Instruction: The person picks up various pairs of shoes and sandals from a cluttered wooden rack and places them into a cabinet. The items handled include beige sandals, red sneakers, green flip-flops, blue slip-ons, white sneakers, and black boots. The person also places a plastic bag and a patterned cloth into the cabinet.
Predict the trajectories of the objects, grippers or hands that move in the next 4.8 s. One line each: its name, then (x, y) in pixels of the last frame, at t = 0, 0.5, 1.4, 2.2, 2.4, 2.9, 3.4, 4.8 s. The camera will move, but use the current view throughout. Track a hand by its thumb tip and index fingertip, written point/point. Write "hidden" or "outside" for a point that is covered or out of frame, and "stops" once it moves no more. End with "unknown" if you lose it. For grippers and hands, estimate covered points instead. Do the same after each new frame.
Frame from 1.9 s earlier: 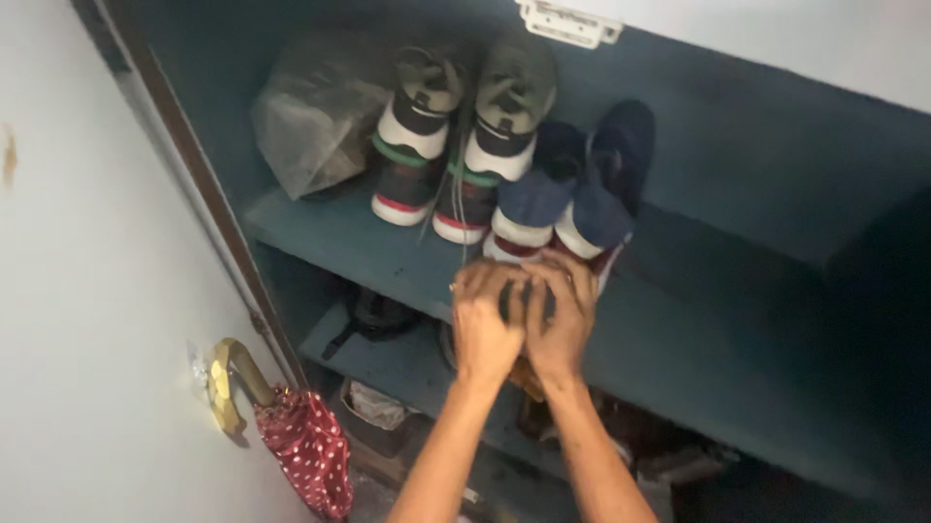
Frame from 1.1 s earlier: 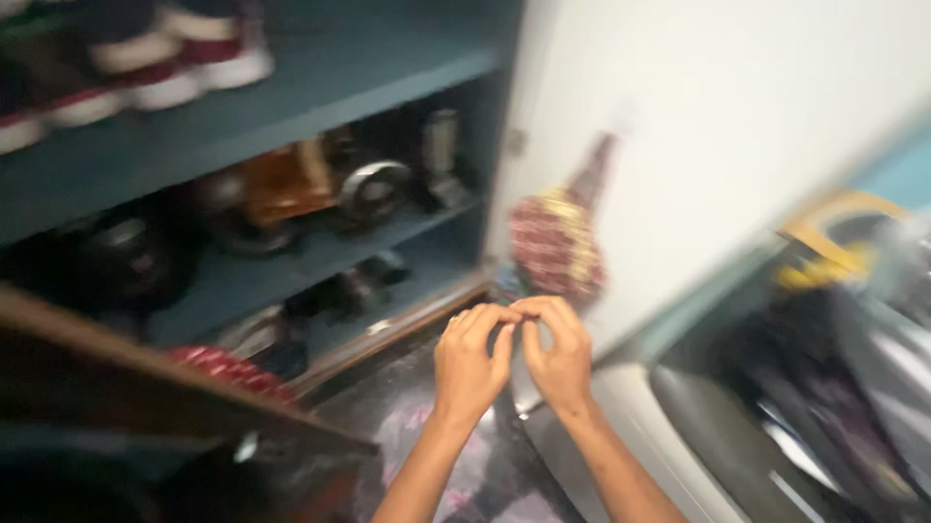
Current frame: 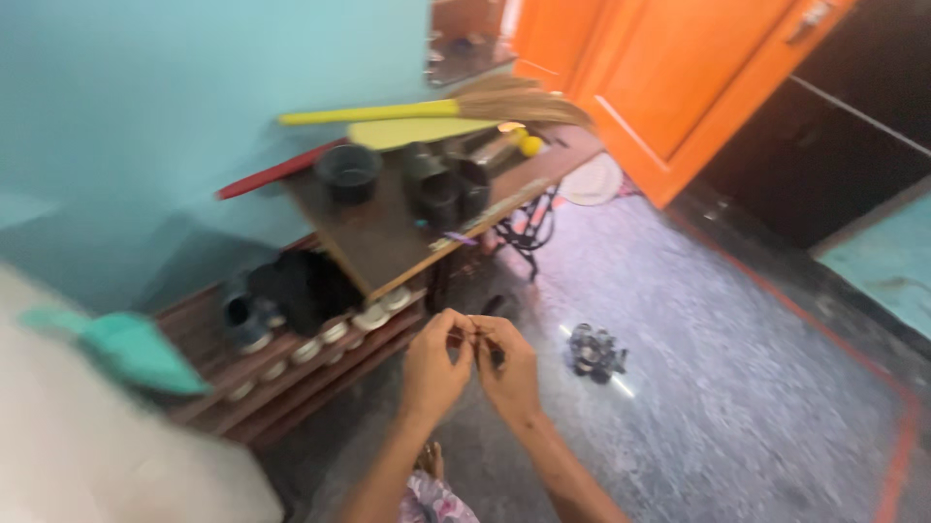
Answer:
black leather loafer: (432, 189) (432, 189) (421, 171) (350, 174) (279, 274) outside hidden hidden
black leather loafer: (468, 182) (468, 182) (457, 156) (393, 151) (324, 215) outside hidden hidden
left hand: (469, 336)/(466, 330) (520, 232)/(518, 229) (447, 216)/(443, 208) (423, 223)/(407, 226) (384, 306)/(365, 315) outside outside unknown
right hand: (478, 339)/(471, 322) (526, 245)/(521, 223) (474, 215)/(463, 198) (448, 225)/(444, 213) (412, 290)/(405, 277) outside unknown

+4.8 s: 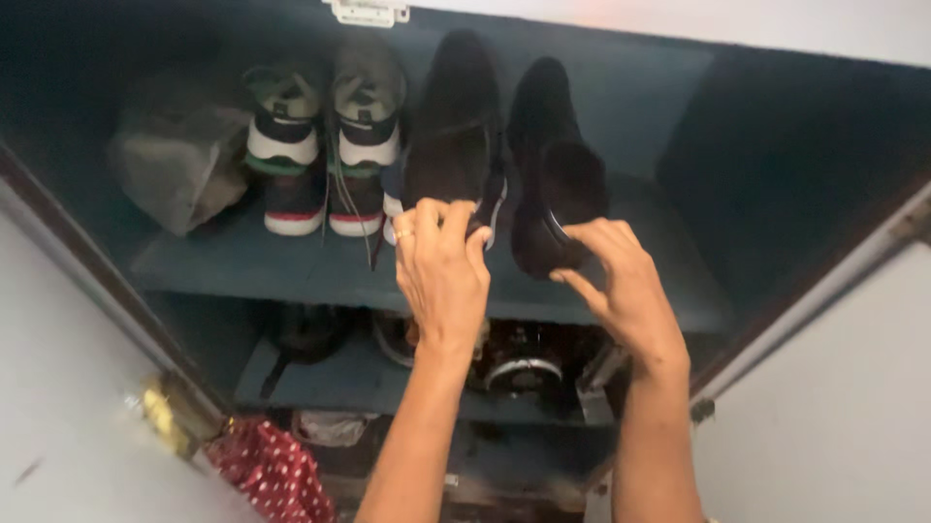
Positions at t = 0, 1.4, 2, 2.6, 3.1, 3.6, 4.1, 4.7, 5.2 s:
black leather loafer: (452, 134) (402, 110) (402, 110) (402, 110) (402, 110) (402, 110) hidden hidden hidden
black leather loafer: (553, 167) (456, 112) (463, 108) (468, 111) (455, 119) (455, 119) hidden hidden hidden
left hand: (486, 233)/(471, 208) (446, 201)/(436, 179) (475, 216)/(449, 180) (460, 209)/(435, 181) (472, 219)/(469, 209) (533, 348)/(531, 343) outside outside outside
right hand: (553, 277)/(569, 229) (457, 141)/(472, 122) (464, 132)/(474, 109) (456, 154)/(503, 110) (487, 186)/(494, 175) (541, 334)/(543, 329) outside unknown

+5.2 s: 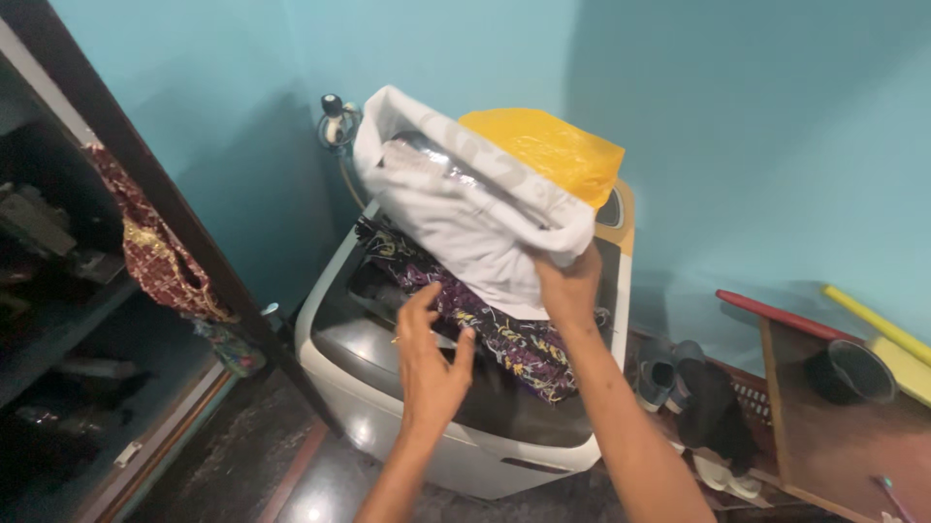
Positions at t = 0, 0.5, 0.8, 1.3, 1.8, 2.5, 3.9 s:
filled white shopping bag: (473, 203) (583, 151) (578, 167) (529, 202) (525, 226) (457, 283) (457, 283)
shaggy purple, black and yellow rug: (480, 312) (497, 288) (503, 289) (408, 323) (362, 329) (457, 256) (586, 242)
black and orange mat: (378, 295) (403, 296) (405, 288) (273, 245) (193, 241) (344, 186) (413, 282)
left hand: (467, 333)/(431, 287) (488, 313)/(442, 312) (493, 301)/(442, 303) (368, 324)/(342, 304) (297, 355)/(287, 301) (436, 276)/(396, 246) (388, 280)/(362, 260)
right hand: (532, 246)/(551, 220) (651, 187)/(669, 173) (637, 199)/(655, 184) (602, 222)/(617, 200) (600, 231)/(613, 220) (554, 255)/(527, 244) (577, 328)/(589, 271)

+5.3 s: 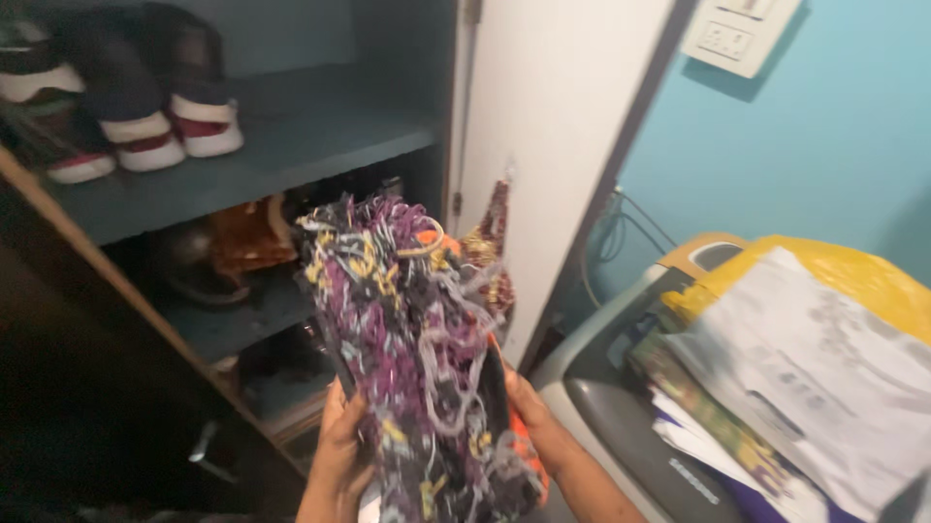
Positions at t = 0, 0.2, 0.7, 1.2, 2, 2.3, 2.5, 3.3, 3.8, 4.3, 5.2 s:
shaggy purple, black and yellow rug: (415, 356) (372, 349) (347, 287) (342, 117) (330, 91) (287, 98) (279, 90) (287, 96) (335, 107) (328, 112) (333, 96)
black and orange mat: (509, 421) (284, 316) (276, 259) (329, 8) (325, 74) (324, 91) (315, 73) (323, 84) (324, 117) (325, 149) (368, 91)
left hand: (371, 392)/(374, 352) (337, 348)/(319, 329) (324, 274)/(284, 267) (310, 152)/(276, 133) (287, 162)/(272, 156) (287, 161)/(272, 153) (285, 158)/(270, 150) (283, 158)/(269, 150) (285, 159)/(270, 150) stops
right hand: (517, 373)/(485, 347) (420, 367)/(413, 325) (337, 305)/(372, 249) (328, 129)/(363, 71) (311, 75)/(312, 47) (302, 108)/(282, 60) (281, 107)/(278, 41) (316, 103)/(305, 63) (331, 92)/(341, 65) (320, 86)/(319, 59) (305, 132)/(311, 127)

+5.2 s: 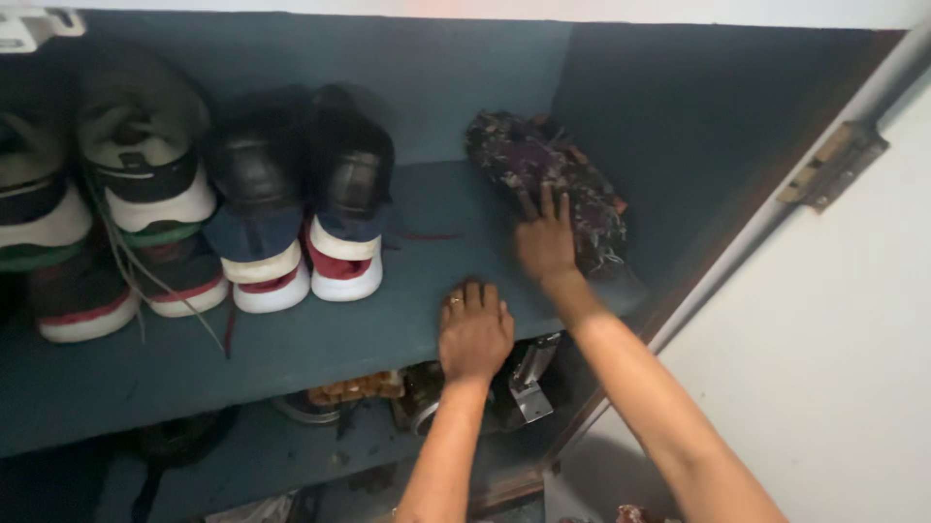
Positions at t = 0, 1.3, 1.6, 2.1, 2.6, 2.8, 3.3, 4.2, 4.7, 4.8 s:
shaggy purple, black and yellow rug: (550, 182) (638, 208) stops
left hand: (502, 305)/(487, 291) outside outside outside outside outside outside outside outside outside
right hand: (516, 239)/(522, 229) outside outside outside outside outside outside outside outside outside

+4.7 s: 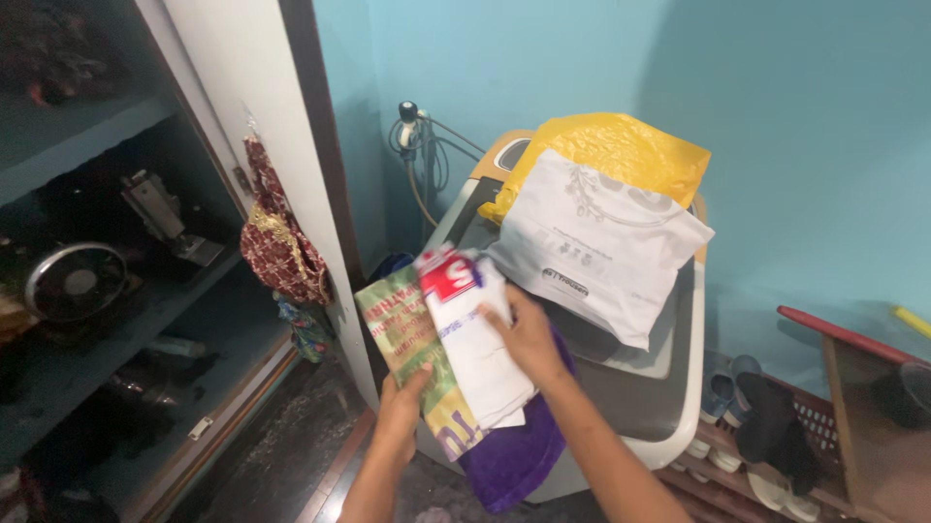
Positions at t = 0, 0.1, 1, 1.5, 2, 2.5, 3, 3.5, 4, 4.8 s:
purple plush mat: (502, 443) (513, 440) (504, 454) (503, 449) (491, 460) (482, 471) (486, 469) (488, 409) (400, 419) (97, 473)
green and yellow printed bag with blue handles: (415, 356) (418, 361) (438, 345) (444, 354) (437, 365) (428, 367) (437, 363) (458, 355) (464, 395) (294, 390)
folded white bag with red logo: (476, 337) (467, 343) (478, 391) (476, 398) (494, 340) (480, 362) (493, 362) (483, 350) (502, 350) (324, 346)
left hand: (426, 364)/(419, 357) (429, 369)/(421, 359) (426, 357)/(418, 353) (395, 334)/(426, 349) (412, 338)/(426, 346) (419, 343)/(413, 349) (423, 348)/(424, 348) (437, 350)/(444, 327) (399, 404)/(381, 350) (51, 462)/(29, 404)
right hand: (480, 314)/(488, 291) (461, 340)/(481, 299) (474, 389)/(497, 336) (463, 425)/(488, 332) (486, 344)/(517, 286) (480, 372)/(533, 295) (487, 370)/(522, 319) (472, 358)/(511, 304) (468, 381)/(488, 318) (294, 371)/(287, 350)

